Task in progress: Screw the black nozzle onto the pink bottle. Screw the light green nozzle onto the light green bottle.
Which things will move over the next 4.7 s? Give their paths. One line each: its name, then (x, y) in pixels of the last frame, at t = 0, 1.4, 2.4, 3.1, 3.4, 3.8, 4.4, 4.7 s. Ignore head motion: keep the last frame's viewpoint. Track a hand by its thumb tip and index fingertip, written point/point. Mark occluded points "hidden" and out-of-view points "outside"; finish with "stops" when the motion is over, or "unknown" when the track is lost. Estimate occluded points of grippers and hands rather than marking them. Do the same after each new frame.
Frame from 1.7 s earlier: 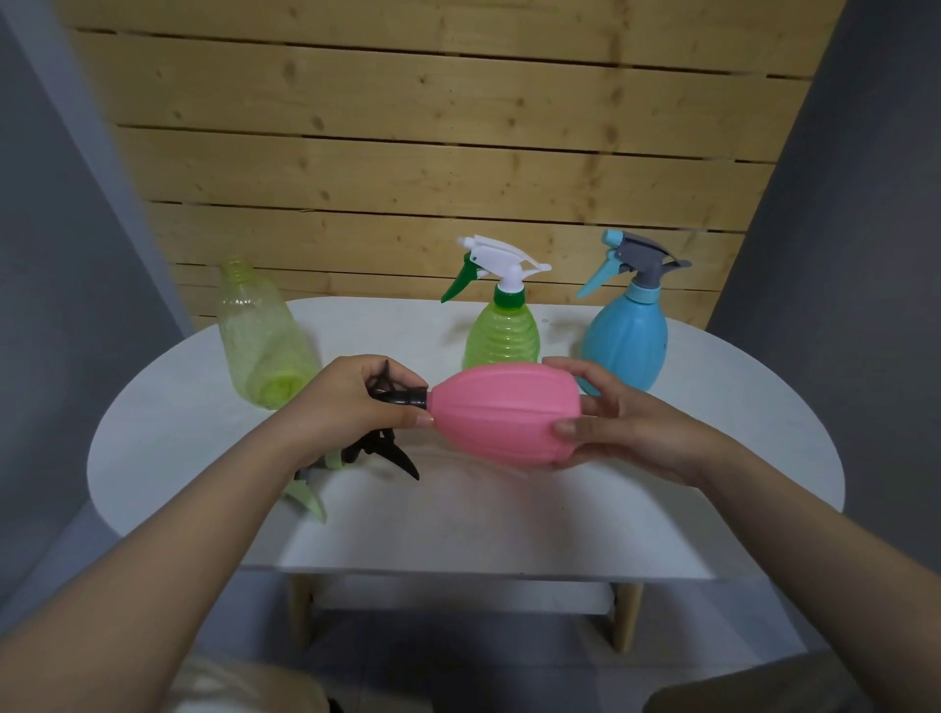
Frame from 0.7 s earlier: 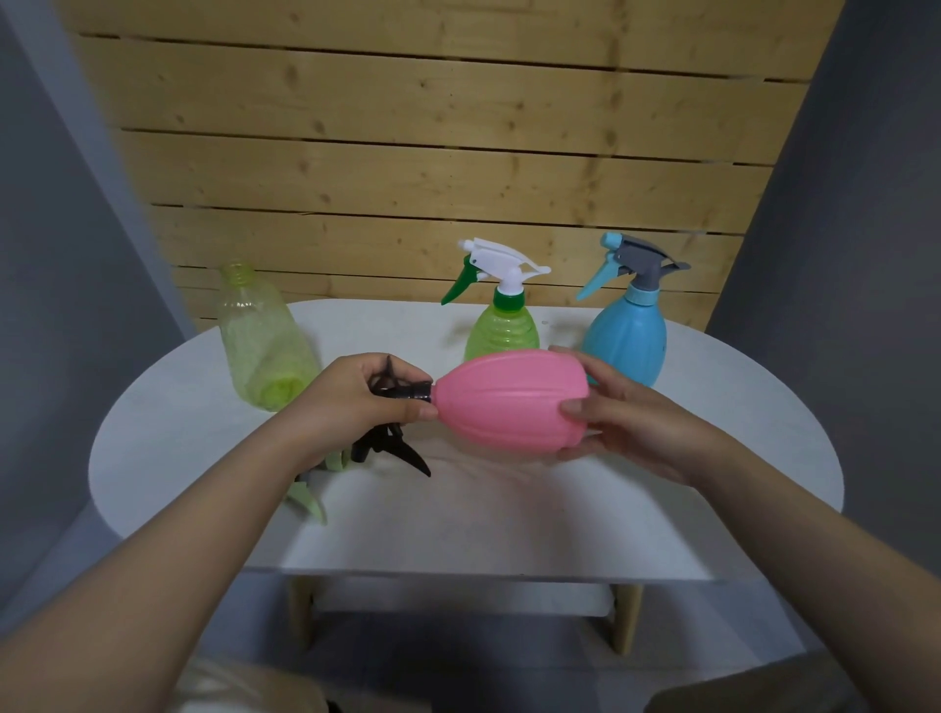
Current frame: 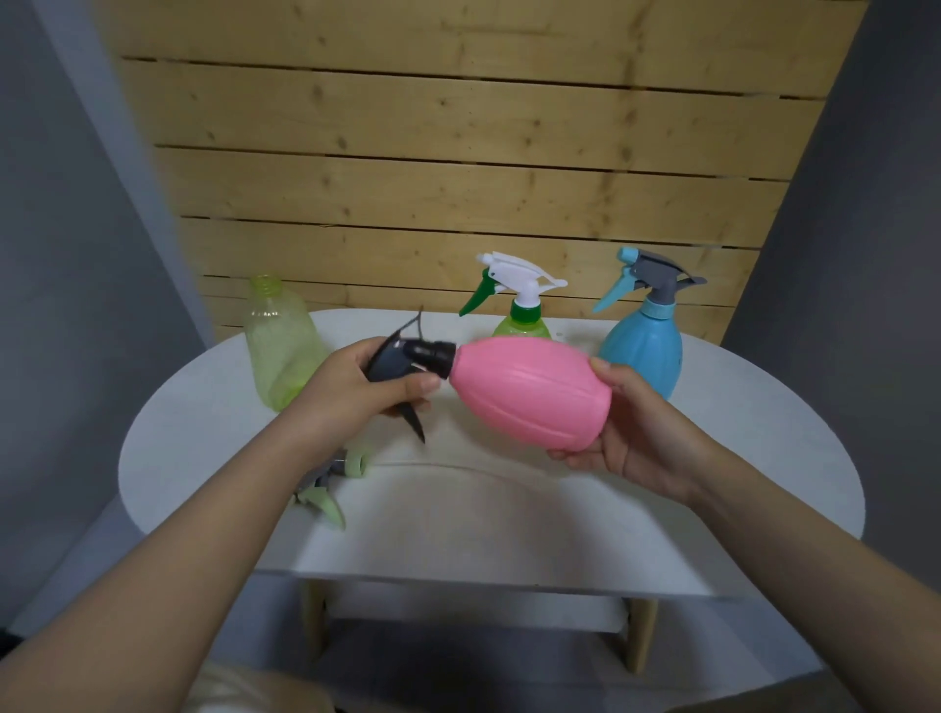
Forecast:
pink bottle: (531, 391) (407, 350) stops
black spray nozzle: (400, 362) (395, 268) (384, 265) stops
translucent light green bottle: (284, 345) (284, 345) (333, 369) (524, 422) (572, 438) (592, 428) (591, 424) (579, 427)
light green and grey spray nozzle: (322, 479) (322, 479) (322, 479) (343, 457) (331, 432) (317, 414) (315, 415) (338, 411)
left hand: (433, 379)/(430, 354) (364, 276)/(338, 253) (332, 348)/(278, 311) (385, 456)/(366, 434) (358, 425)/(343, 402) (337, 396)/(329, 380) (332, 394)/(323, 379) (364, 395)/(358, 375)
right hand: (582, 367)/(545, 375) (364, 373)/(443, 329) (349, 398)/(383, 339) (512, 462)/(508, 375) (577, 485)/(556, 394) (597, 477)/(582, 387) (594, 473)/(579, 382) (582, 477)/(563, 385)

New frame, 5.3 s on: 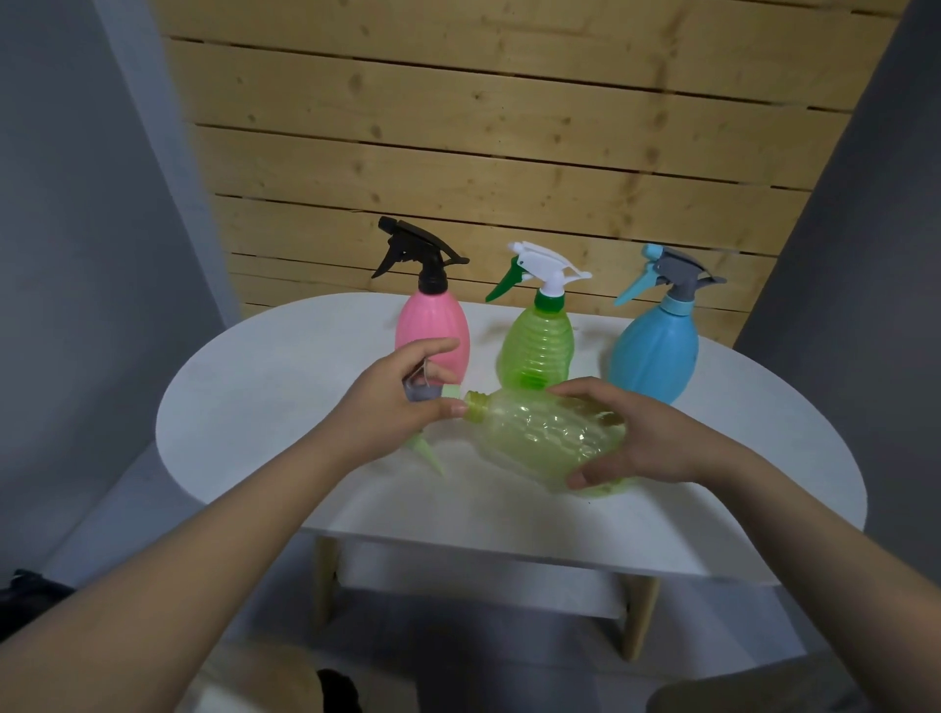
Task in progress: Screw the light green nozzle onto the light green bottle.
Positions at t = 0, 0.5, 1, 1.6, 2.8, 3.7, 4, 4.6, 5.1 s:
translucent light green bottle: (551, 438) (558, 438) (565, 449) (566, 466) (527, 400) (525, 422) (525, 415) (529, 420) (446, 343)
light green and grey spray nozzle: (421, 404) (418, 413) (423, 435) (419, 440) (384, 415) (386, 417) (383, 417) (388, 412) (319, 236)
left hand: (467, 407)/(462, 341) (469, 411)/(465, 337) (483, 447)/(482, 415) (475, 451)/(474, 427) (445, 411)/(437, 388) (453, 426)/(439, 395) (439, 420)/(436, 399) (450, 422)/(439, 394) (365, 314)/(400, 319)
right hand: (567, 482)/(545, 392) (574, 481)/(545, 393) (591, 490)/(544, 410) (592, 458)/(546, 435) (593, 405)/(564, 360) (573, 396)/(553, 384) (583, 375)/(547, 386) (571, 397)/(555, 407) (495, 358)/(454, 346)

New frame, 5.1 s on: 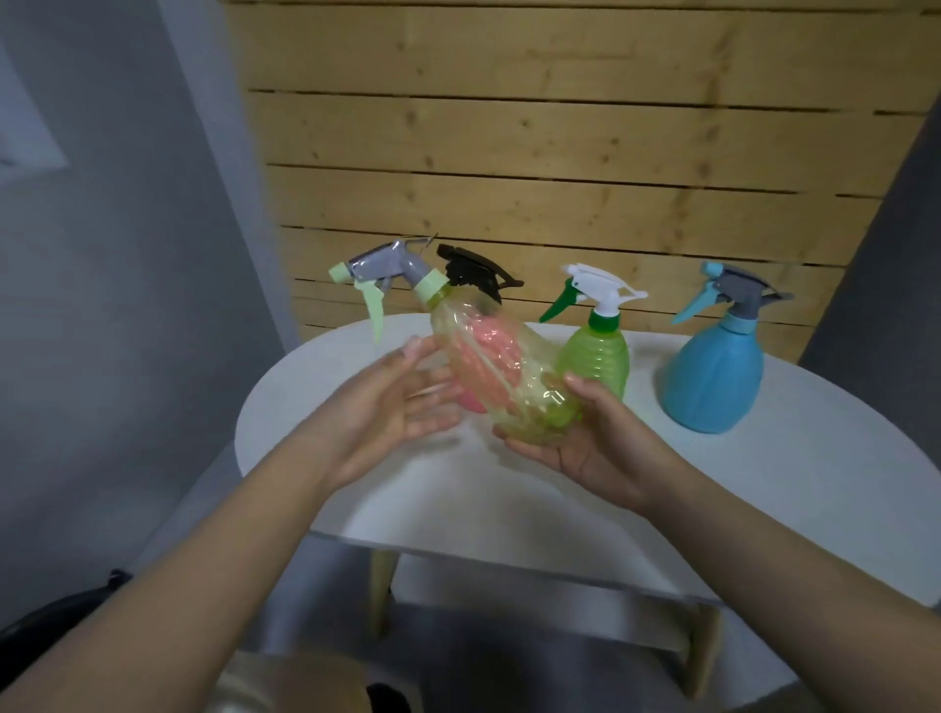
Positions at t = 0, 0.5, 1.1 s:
translucent light green bottle: (504, 365) (381, 344) (387, 348)
light green and grey spray nozzle: (385, 266) (308, 229) (363, 251)
left hand: (434, 339)/(460, 342) (409, 342)/(360, 318) (406, 364)/(360, 317)
right hand: (556, 381)/(510, 367) (426, 408)/(449, 390) (462, 416)/(465, 403)

